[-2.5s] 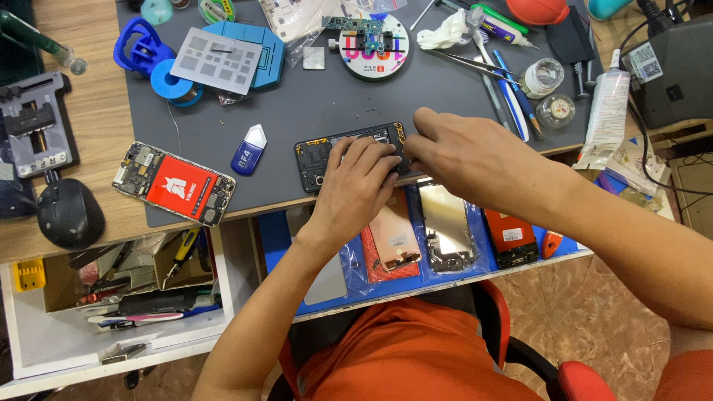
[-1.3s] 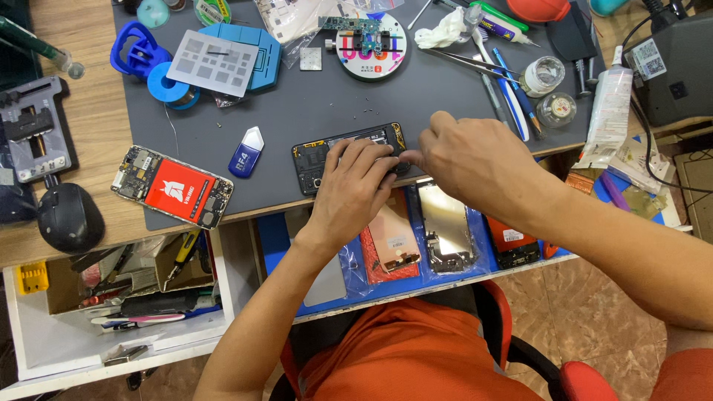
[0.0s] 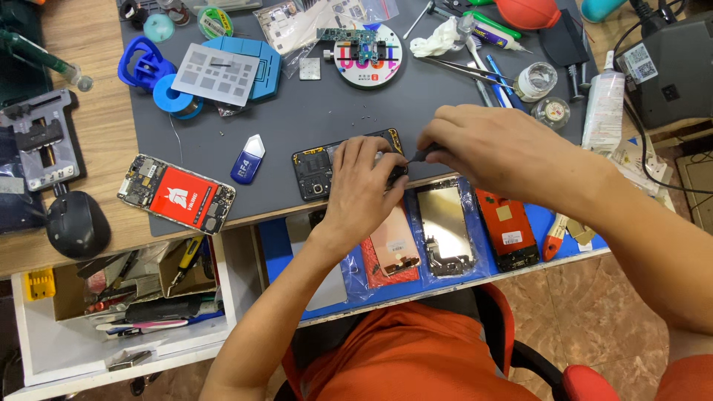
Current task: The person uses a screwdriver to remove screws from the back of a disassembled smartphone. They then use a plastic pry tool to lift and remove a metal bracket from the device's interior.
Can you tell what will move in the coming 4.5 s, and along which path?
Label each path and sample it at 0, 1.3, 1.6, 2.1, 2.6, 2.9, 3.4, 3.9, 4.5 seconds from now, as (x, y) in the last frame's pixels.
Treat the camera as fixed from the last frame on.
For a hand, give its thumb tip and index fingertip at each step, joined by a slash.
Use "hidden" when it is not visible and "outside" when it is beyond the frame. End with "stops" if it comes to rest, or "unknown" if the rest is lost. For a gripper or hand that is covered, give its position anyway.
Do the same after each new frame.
small dark precision screwdriver: (424, 154) (461, 148) (450, 152) (432, 162) hidden hidden hidden (400, 169) (414, 161)
left hand: (403, 176)/(400, 161) (377, 121)/(370, 117) (359, 113)/(357, 111) (371, 155)/(380, 151) (379, 179)/(381, 174) (385, 182)/(377, 176) (386, 184)/(380, 173) (386, 182)/(387, 168) (396, 175)/(388, 174)
right hand: (431, 160)/(427, 150) (460, 155)/(462, 143) (449, 157)/(452, 142) (422, 168)/(429, 153) (413, 169)/(415, 162) (396, 177)/(396, 161) (405, 178)/(391, 154) (404, 183)/(397, 143) (424, 164)/(430, 152)

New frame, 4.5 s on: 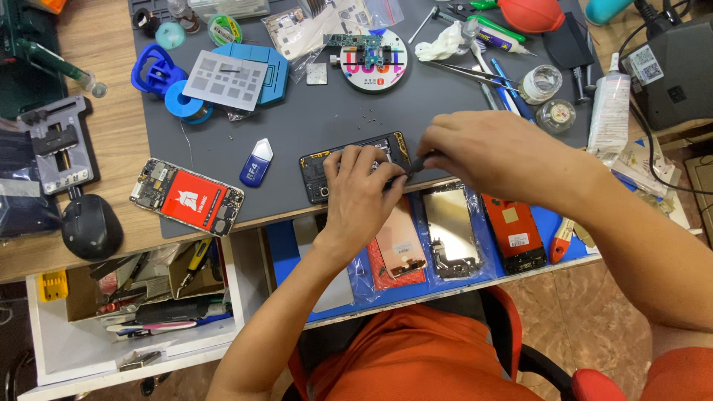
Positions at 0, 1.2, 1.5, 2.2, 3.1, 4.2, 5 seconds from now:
small dark precision screwdriver: (420, 164) (460, 142) (461, 141) (463, 144) (404, 114) (381, 111) (447, 98)
left hand: (402, 177)/(394, 177) (394, 178)/(394, 168) (393, 175)/(397, 168) (365, 118)/(354, 116) (361, 125)/(344, 117) (323, 91)/(329, 86) (375, 175)/(362, 135)
right hand: (430, 166)/(436, 155) (450, 137)/(453, 134) (447, 136)/(450, 134) (450, 138)/(450, 136) (387, 126)/(396, 115) (365, 121)/(371, 107) (425, 91)/(430, 96)

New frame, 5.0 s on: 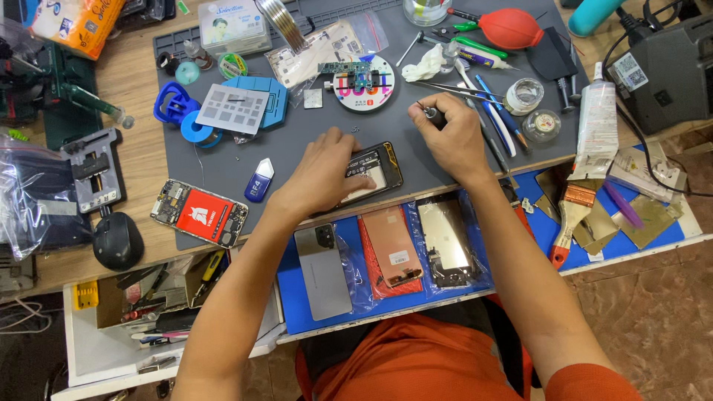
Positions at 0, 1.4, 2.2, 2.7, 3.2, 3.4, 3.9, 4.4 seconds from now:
small dark precision screwdriver: (432, 114) (402, 174) (403, 172) hidden hidden hidden hidden hidden
left hand: (368, 188)/(356, 152) (349, 202)/(317, 161) stops
right hand: (411, 108)/(416, 113) (406, 172)/(407, 162) (399, 174)/(402, 165) (383, 173)/(395, 167) (372, 176)/(395, 162) (374, 172)/(395, 163) (374, 181)/(396, 161) (373, 184)/(391, 170)

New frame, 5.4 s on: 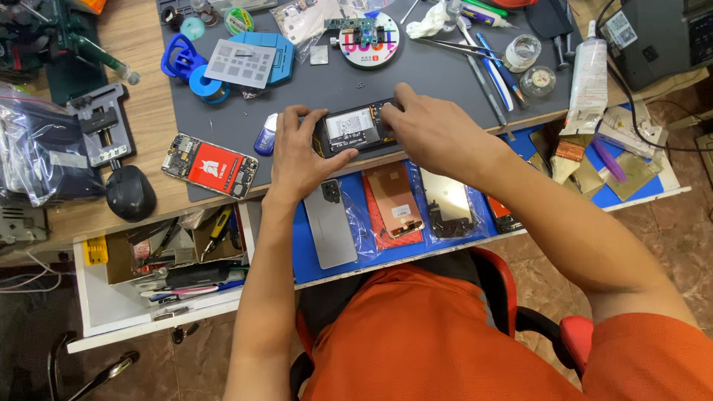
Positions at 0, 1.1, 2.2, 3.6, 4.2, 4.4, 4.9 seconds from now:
left hand: (353, 155)/(325, 115) (353, 150)/(329, 113) (353, 149)/(326, 109) (357, 153)/(326, 112) (359, 154)/(333, 106) (368, 152)/(358, 119) (382, 143)/(383, 135)
right hand: (395, 136)/(399, 123) (388, 141)/(368, 112) (379, 133)/(379, 100) (378, 116)/(382, 101) (388, 128)/(377, 103) (391, 121)/(394, 107) (416, 112)/(421, 102)

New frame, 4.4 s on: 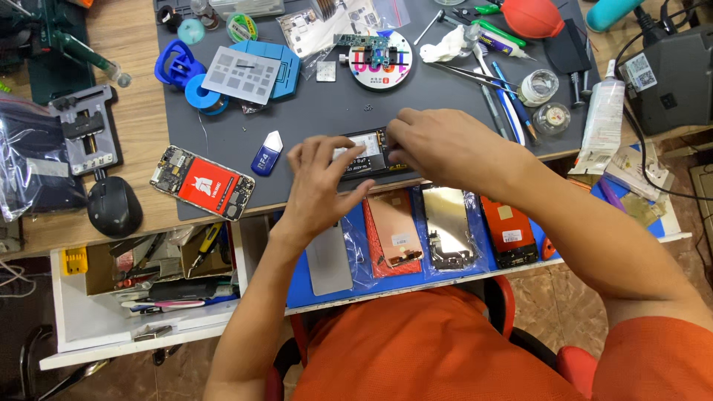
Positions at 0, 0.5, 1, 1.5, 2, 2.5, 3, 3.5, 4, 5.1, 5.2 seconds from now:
small dark precision screwdriver: hidden (429, 139) (430, 142) (419, 141) (414, 148) (410, 155) (405, 163) (410, 151) hidden hidden hidden
left hand: (372, 183)/(365, 149) (387, 171)/(388, 163) (382, 169)/(391, 155) (387, 172)/(387, 163) (387, 172)/(385, 164) (393, 172)/(386, 166) (395, 173)/(391, 163) (406, 170)/(402, 158) (412, 166)/(403, 162) stops
right hand: (400, 156)/(404, 141) (426, 149)/(432, 138) (427, 150)/(433, 140) (424, 152)/(439, 147) (415, 161)/(426, 134) (414, 156)/(416, 126) (419, 151)/(416, 128) (427, 156)/(421, 131) (427, 157)/(424, 138) (429, 157)/(441, 152) (425, 160)/(437, 156)

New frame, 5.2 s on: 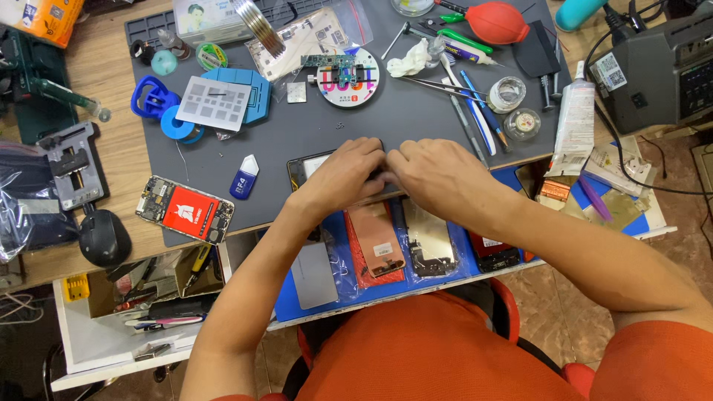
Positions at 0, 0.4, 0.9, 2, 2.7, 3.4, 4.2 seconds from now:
left hand: (385, 179)/(376, 172) (387, 179)/(375, 171) (330, 128)/(330, 123) (334, 129)/(345, 119) (383, 186)/(380, 173) (387, 178)/(384, 177) (386, 180)/(394, 169)
right hand: (393, 175)/(404, 170) (395, 173)/(406, 168) (394, 177)/(398, 167) (389, 178)/(380, 152) (393, 180)/(389, 161) (417, 156)/(420, 139) (421, 163)/(428, 145)

